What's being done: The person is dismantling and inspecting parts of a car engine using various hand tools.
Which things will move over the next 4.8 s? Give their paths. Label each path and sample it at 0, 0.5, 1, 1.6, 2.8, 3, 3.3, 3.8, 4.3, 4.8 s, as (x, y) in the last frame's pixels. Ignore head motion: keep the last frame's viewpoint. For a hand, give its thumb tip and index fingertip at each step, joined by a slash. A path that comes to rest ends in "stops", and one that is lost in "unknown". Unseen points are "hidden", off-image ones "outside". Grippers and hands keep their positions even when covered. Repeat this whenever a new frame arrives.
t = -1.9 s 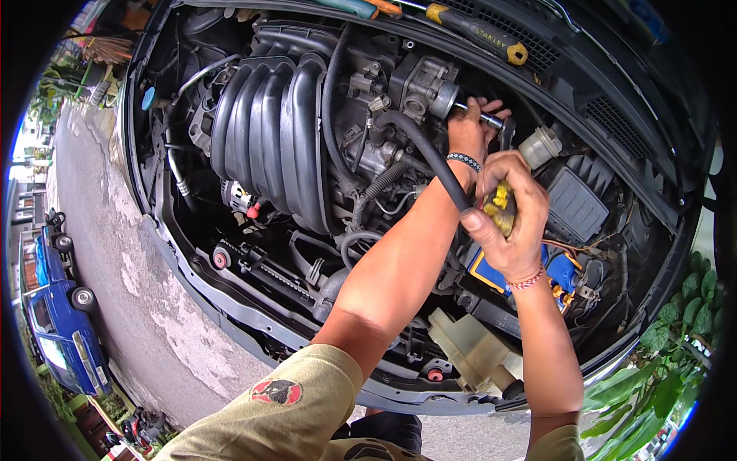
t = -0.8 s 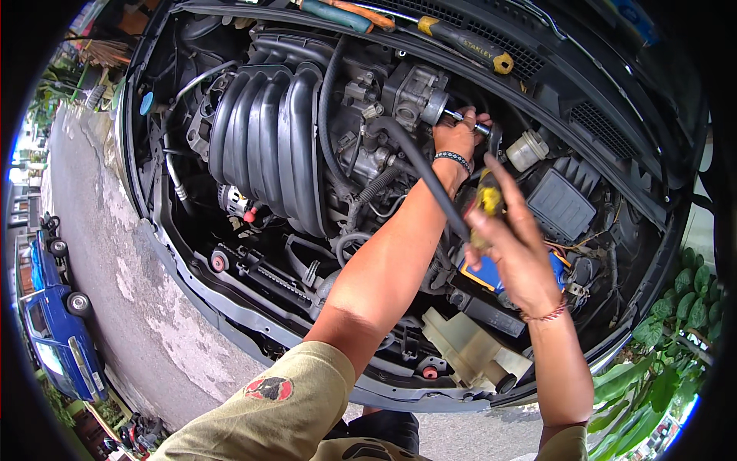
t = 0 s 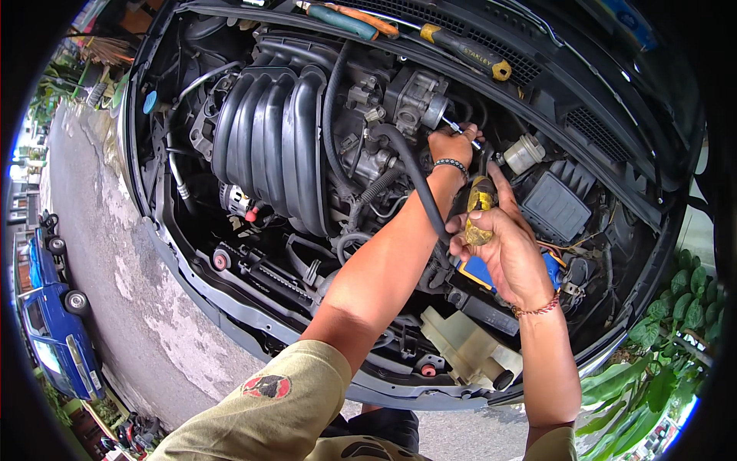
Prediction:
ratchet wrench with yellow and black handle: (480, 198) (476, 224) (503, 273) (577, 116) stops
chrome extension bar with socket: (463, 133) (458, 143) (475, 165) (442, 255) (467, 118) (462, 103) (471, 109) (468, 111) hidden hidden
left hand: (474, 125)/(472, 126) (476, 136)/(487, 142) (492, 157)/(509, 157) (456, 262)/(463, 248) (314, 99)/(285, 74) (314, 101)/(283, 76) stops
right hand: (485, 202)/(467, 190) (519, 175)/(474, 185) (553, 190)/(520, 213) (551, 105)/(552, 86) (471, 129)/(472, 135) (472, 106)/(468, 113) (475, 103)/(463, 116) (463, 113)/(472, 106) (464, 112)/(467, 108) (464, 114)/(467, 102)

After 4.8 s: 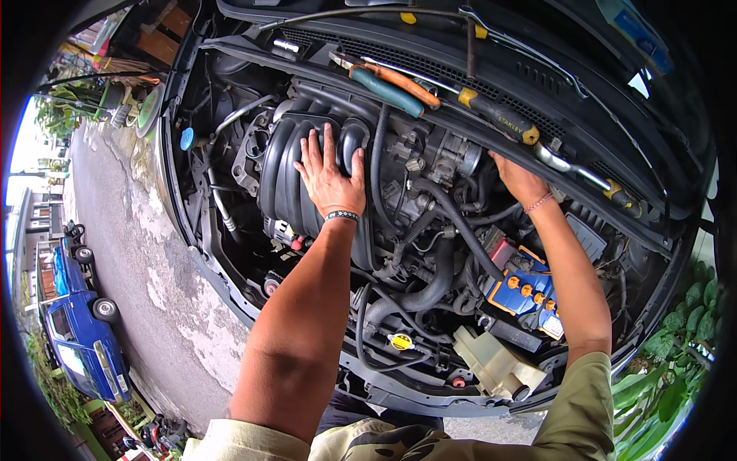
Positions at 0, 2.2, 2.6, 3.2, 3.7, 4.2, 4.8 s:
ratchet wrench with yellow and black handle: (591, 176) (591, 176) (591, 176) (591, 176) (591, 176) (594, 182) (639, 120)
chrome extension bar with socket: hidden (613, 122) (633, 150) (658, 196) (629, 184) hidden hidden
pliers with orange and teal handles: (389, 84) (572, 74) (560, 73) stops
black and yellow Stanley screwdriver: (491, 112) (491, 112) (494, 110) (622, 133) (609, 125) stops
right hand: (494, 151)/(496, 139) (599, 114)/(607, 110) (529, 142)/(539, 126) (643, 167)/(654, 147) (616, 169)/(624, 148) (608, 202)/(595, 164) (636, 119)/(638, 101)

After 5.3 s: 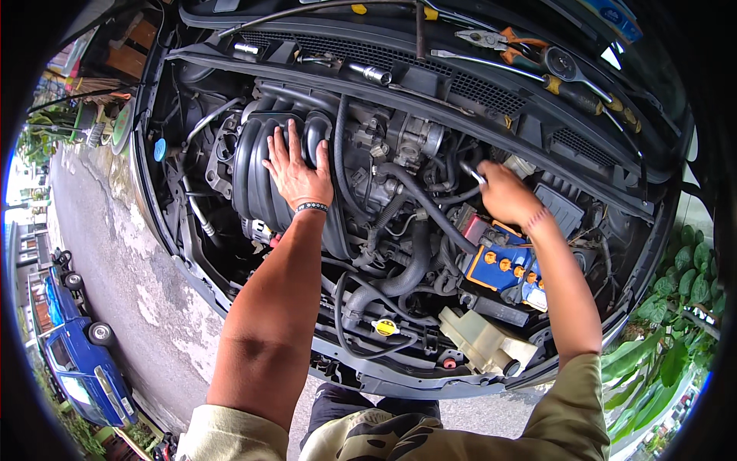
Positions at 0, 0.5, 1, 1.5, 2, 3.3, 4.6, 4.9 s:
chrome extension bar with socket: (474, 175) (452, 143) (446, 143) (452, 151) (451, 142) (450, 145) hidden hidden
right hand: (475, 182)/(477, 170) (446, 144)/(443, 144) (440, 142)/(438, 148) (439, 131)/(443, 155) (450, 140)/(447, 136) (452, 144)/(452, 138) (448, 143)/(450, 136) (446, 141)/(449, 149)

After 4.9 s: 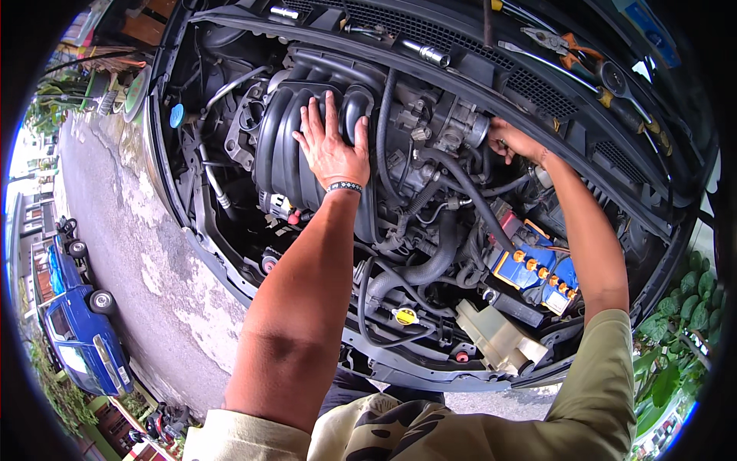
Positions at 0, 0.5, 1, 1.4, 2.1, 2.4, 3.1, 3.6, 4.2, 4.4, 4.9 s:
chrome extension bar with socket: hidden hidden (491, 134) (492, 140) (507, 147) (504, 143) (496, 134) (501, 145) (498, 139) (497, 138) (495, 133)
right hand: (488, 132)/(490, 141) (488, 132)/(490, 130) (492, 136)/(490, 125) (487, 144)/(487, 148) (489, 136)/(486, 143) (486, 133)/(492, 131) (491, 138)/(490, 134) (483, 132)/(483, 144) (489, 133)/(492, 122) (488, 133)/(488, 129) (494, 132)/(492, 119)

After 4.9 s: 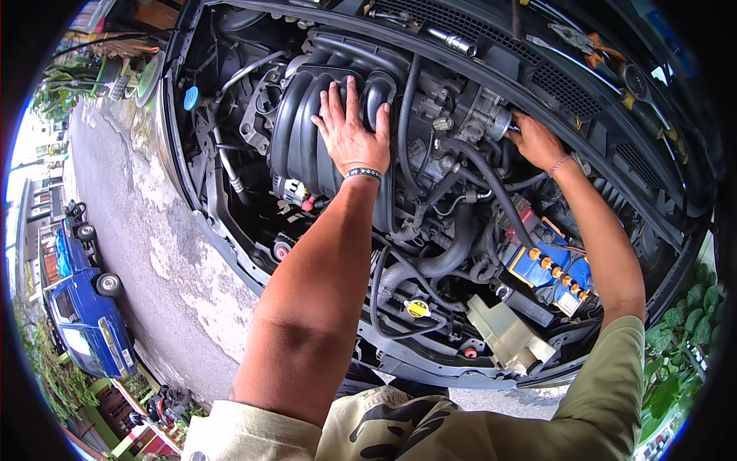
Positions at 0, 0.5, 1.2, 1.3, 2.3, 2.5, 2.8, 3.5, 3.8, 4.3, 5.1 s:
chrome extension bar with socket: (514, 128) (512, 128) (513, 131) (516, 130) (517, 139) (513, 126) (512, 130) (507, 134) (516, 142) (512, 135) (498, 156)
right hand: (513, 127)/(511, 114) (512, 127)/(511, 111) (509, 127)/(514, 129) (510, 127)/(512, 128) (510, 129)/(510, 140) (513, 129)/(513, 117) (507, 132)/(508, 119) (515, 142)/(511, 141) (514, 125)/(508, 153) (502, 137)/(512, 134) (505, 162)/(508, 168)

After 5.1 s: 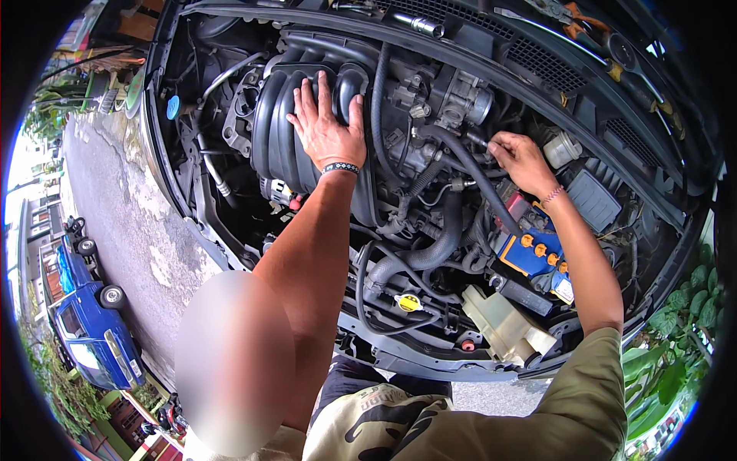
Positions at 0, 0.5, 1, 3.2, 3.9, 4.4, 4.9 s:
right hand: (490, 147)/(495, 152) (482, 127)/(481, 148) (474, 130)/(480, 149) (479, 138)/(489, 146) (482, 137)/(490, 132) (481, 141)/(487, 145) (486, 137)/(482, 145)

